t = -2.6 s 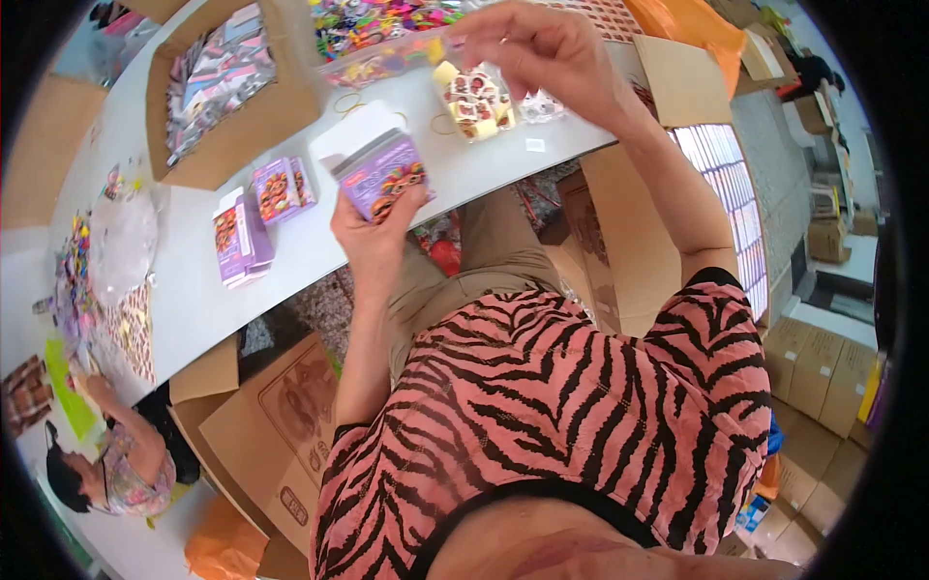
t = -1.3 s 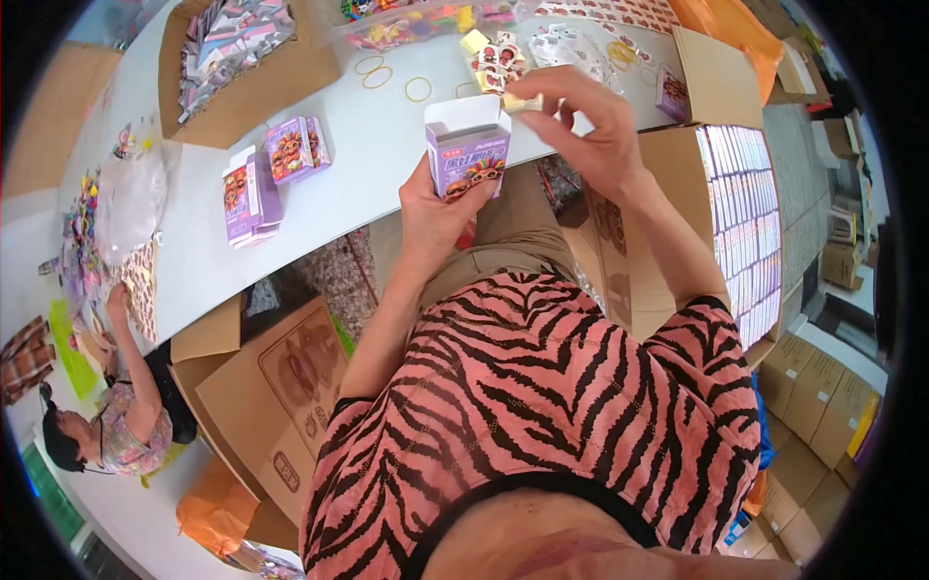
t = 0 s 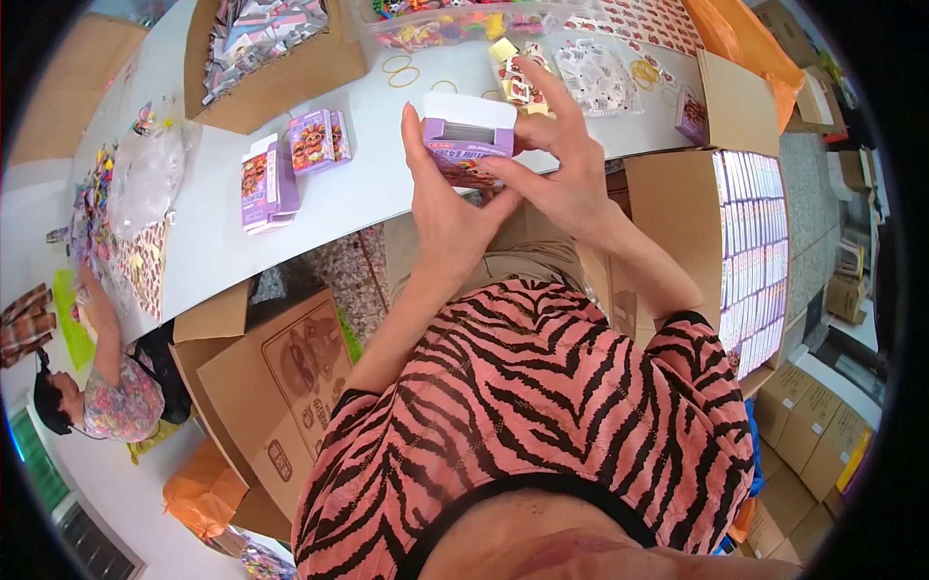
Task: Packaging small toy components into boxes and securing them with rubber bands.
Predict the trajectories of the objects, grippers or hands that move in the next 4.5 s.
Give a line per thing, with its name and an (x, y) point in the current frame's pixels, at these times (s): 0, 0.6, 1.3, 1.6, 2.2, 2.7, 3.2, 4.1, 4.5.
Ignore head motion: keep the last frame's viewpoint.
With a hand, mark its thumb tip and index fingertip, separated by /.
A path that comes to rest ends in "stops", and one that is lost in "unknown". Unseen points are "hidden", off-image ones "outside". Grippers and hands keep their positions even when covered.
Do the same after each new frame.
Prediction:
purple toy box: (469, 146) (472, 155) (463, 153) (462, 153) (494, 273) (484, 282) stops
left hand: (519, 182)/(411, 110) (486, 176)/(427, 115) (479, 167)/(417, 112) (483, 169)/(416, 113) (475, 249)/(466, 225) (460, 259)/(461, 252) (457, 267)/(455, 260) (470, 289)/(460, 271) (474, 279)/(466, 260)
right hand: (489, 163)/(496, 107) (508, 118)/(476, 124) (480, 141)/(466, 125) (478, 136)/(468, 125) (497, 235)/(491, 233) (504, 248)/(489, 243) (503, 253)/(496, 248) (513, 269)/(499, 254) (503, 272)/(494, 255)

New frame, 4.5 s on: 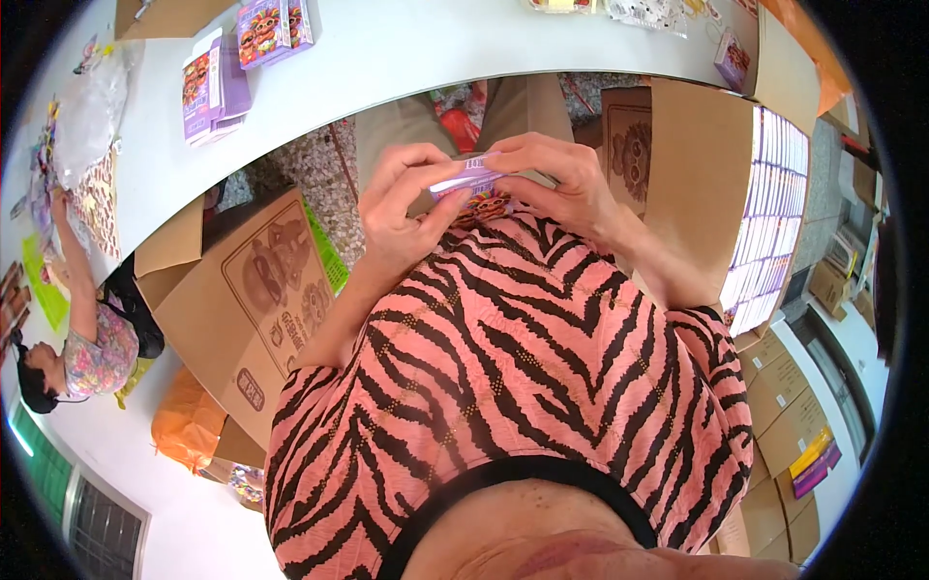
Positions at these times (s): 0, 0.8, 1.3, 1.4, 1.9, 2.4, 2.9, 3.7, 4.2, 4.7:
purple toy box: (478, 190) (489, 171) (501, 110) (503, 108) (498, 113) (481, 108) (495, 153) (503, 186) (494, 173) (438, 96)
left hand: (463, 190)/(455, 167) (480, 176)/(459, 131) (504, 135)/(471, 59) (496, 135)/(476, 60) (484, 137)/(474, 65) (508, 132)/(444, 63) (487, 161)/(460, 103) (493, 197)/(475, 152) (489, 183)/(477, 154) (459, 121)/(387, 58)
right hand: (501, 184)/(491, 164) (492, 158)/(471, 127) (513, 94)/(491, 65) (515, 88)/(494, 65) (501, 90)/(483, 70) (495, 120)/(470, 74) (510, 149)/(487, 111) (519, 179)/(494, 152) (517, 168)/(503, 148) (446, 77)/(436, 62)

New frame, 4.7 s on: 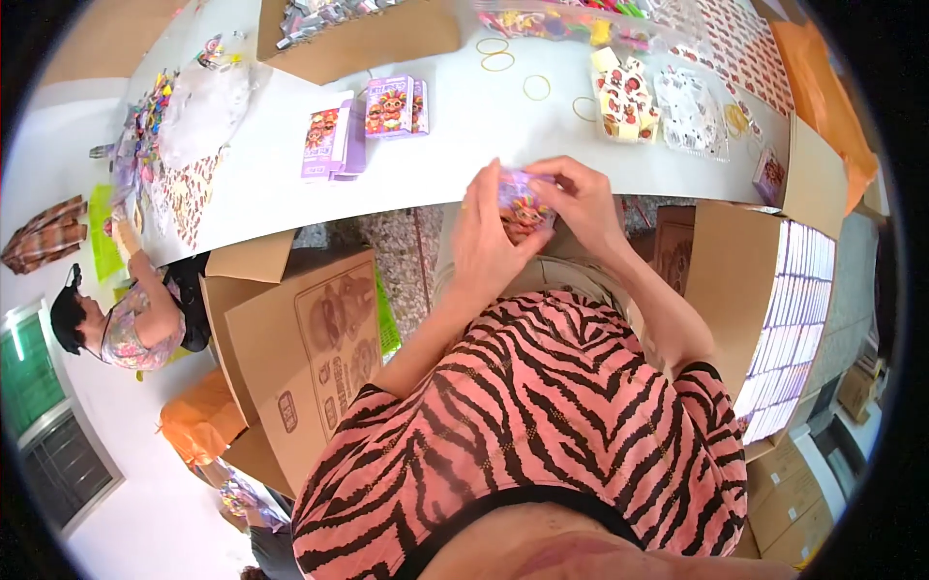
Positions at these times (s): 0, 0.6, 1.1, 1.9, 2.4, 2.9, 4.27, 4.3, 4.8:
purple toy box: (524, 204) (389, 97) stops
purple toy box: (325, 138) (325, 138) (333, 129) (472, 129) (519, 197) (522, 187) (538, 173) (538, 173) (537, 165)
left hand: (536, 228)/(490, 165) (380, 98)/(318, 75) (360, 132)/(301, 123) (497, 143)/(428, 99) (538, 225)/(540, 157) (551, 195)/(515, 138) (567, 190)/(507, 125) (568, 186)/(499, 120) (555, 173)/(488, 105)
right hand: (532, 189)/(526, 174) (517, 163)/(508, 149) (523, 173)/(514, 163) (509, 115)/(504, 85) (554, 143)/(537, 123) (551, 174)/(540, 140) (564, 167)/(572, 159) (562, 167)/(572, 160) (563, 161)/(554, 117)

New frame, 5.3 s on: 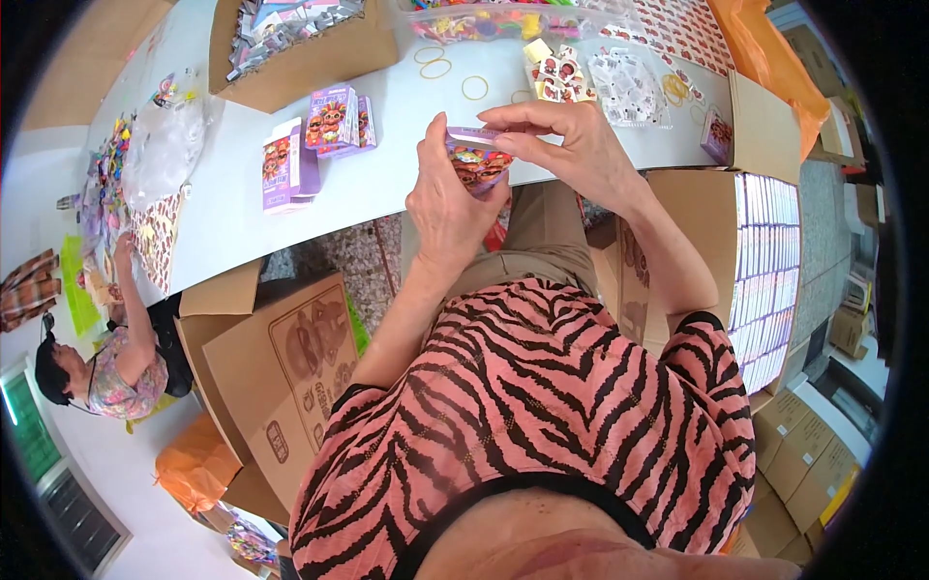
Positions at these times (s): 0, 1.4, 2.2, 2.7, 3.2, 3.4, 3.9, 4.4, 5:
purple toy box: (478, 158) (486, 196) (479, 188) (502, 174) (500, 188) (489, 178) (460, 157) (415, 134) (407, 129)
left hand: (496, 169)/(437, 113) (477, 174)/(486, 152) (449, 152)/(479, 151) (511, 201)/(492, 158) (508, 210)/(501, 182) (498, 197)/(491, 168) (475, 177)/(466, 154) (430, 152)/(421, 131) (420, 144)/(411, 128)
right hand: (504, 140)/(488, 123) (507, 157)/(493, 134) (516, 207)/(488, 192) (530, 174)/(522, 153) (542, 168)/(528, 151) (604, 91)/(599, 81) (506, 16)/(499, 2) outside outside

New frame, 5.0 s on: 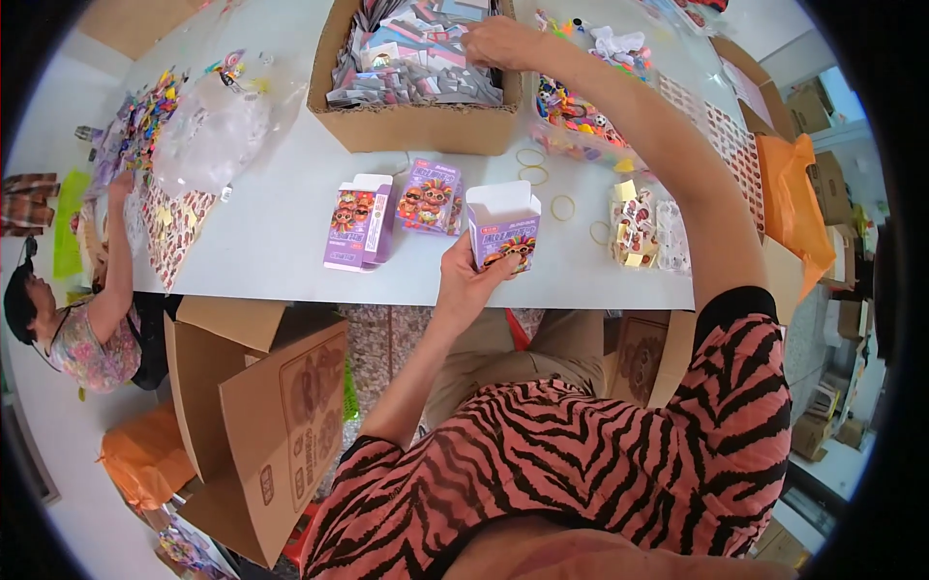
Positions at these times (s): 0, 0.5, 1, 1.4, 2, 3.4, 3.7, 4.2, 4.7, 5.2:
purple toy box: (504, 236) (502, 238) (508, 223) (521, 238) (542, 244) (555, 236) (574, 225) (573, 254) (569, 264) (571, 255)
cartoon dog card: hidden hidden (521, 48) (575, 148) (565, 226) hidden hidden hidden hidden hidden
yellow toy charm with loop: hidden hidden hidden hidden hidden hidden (652, 178) (590, 237) hidden hidden
left hand: (514, 257)/(506, 235) (514, 258)/(507, 235) (516, 247)/(507, 223) (532, 262)/(526, 237) (550, 271)/(544, 239) (563, 257)/(558, 233) (577, 251)/(574, 226) (578, 277)/(575, 247) (582, 286)/(576, 260) (578, 280)/(573, 254)
right hand: (478, 59)/(482, 57) (483, 55)/(475, 53) (552, 30)/(542, 26) (631, 131)/(616, 128) (604, 219)/(602, 207) (656, 100)/(651, 98) (671, 166)/(653, 153) (607, 235)/(605, 220) (603, 280)/(590, 266) (657, 232)/(654, 219)

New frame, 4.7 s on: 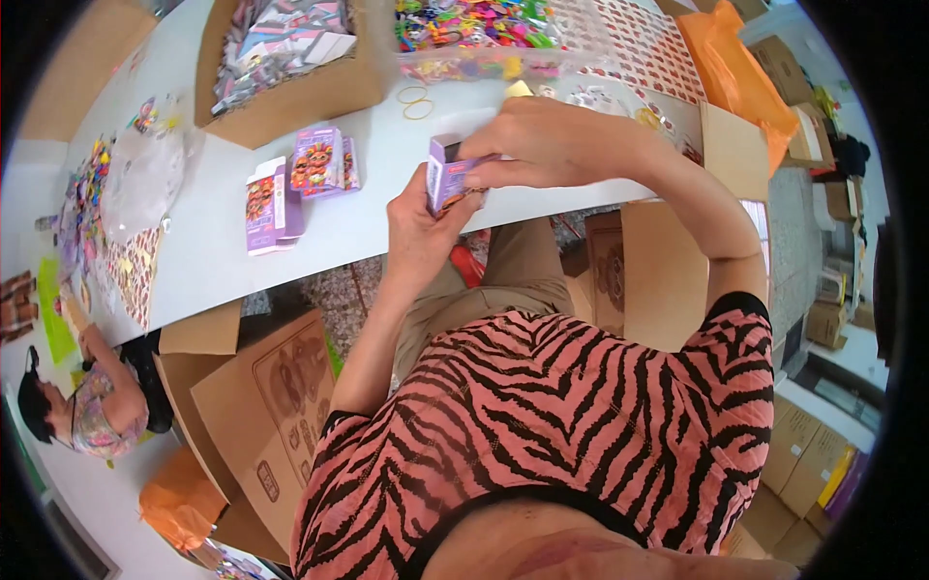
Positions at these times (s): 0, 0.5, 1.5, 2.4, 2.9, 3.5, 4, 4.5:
purple toy box: (453, 177) (455, 168) (526, 162) (522, 164) (529, 164) (515, 171) (504, 176) (501, 176)
small white sticker: hidden hidden hidden (567, 112) (593, 108) (531, 138) hidden hidden
left hand: (474, 195)/(462, 171) (470, 190)/(459, 167) (531, 188)/(525, 166) (529, 186)/(520, 165) (533, 187)/(527, 164) (525, 196)/(519, 174) (516, 198)/(510, 168) (508, 195)/(476, 144)
right hand: (475, 176)/(463, 168) (565, 122)/(559, 111) (586, 115)/(586, 113) (569, 117)/(575, 111) (590, 112)/(589, 108) (541, 146)/(536, 138) (538, 145)/(520, 123) (522, 170)/(510, 137)

